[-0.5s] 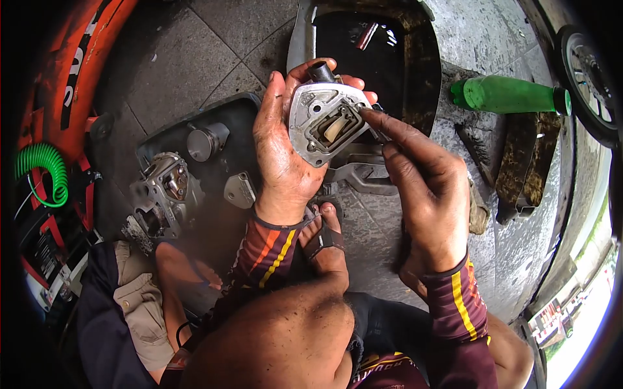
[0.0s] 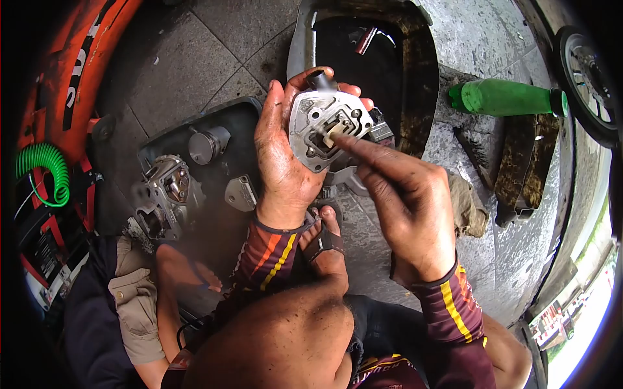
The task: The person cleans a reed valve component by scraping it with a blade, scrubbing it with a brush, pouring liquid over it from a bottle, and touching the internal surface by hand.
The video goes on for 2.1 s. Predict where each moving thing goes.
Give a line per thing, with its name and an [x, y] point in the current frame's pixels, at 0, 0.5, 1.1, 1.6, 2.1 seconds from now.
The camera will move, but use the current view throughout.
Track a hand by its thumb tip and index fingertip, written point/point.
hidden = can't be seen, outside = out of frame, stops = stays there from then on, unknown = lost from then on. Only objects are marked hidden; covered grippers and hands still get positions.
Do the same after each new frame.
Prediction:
thin metal scraping blade: [329, 135] [326, 120] [351, 115] [329, 126] [323, 128]
left hand: [270, 85]/[326, 72] [264, 82]/[325, 66] [261, 84]/[317, 67] [259, 88]/[315, 72] [254, 90]/[311, 75]

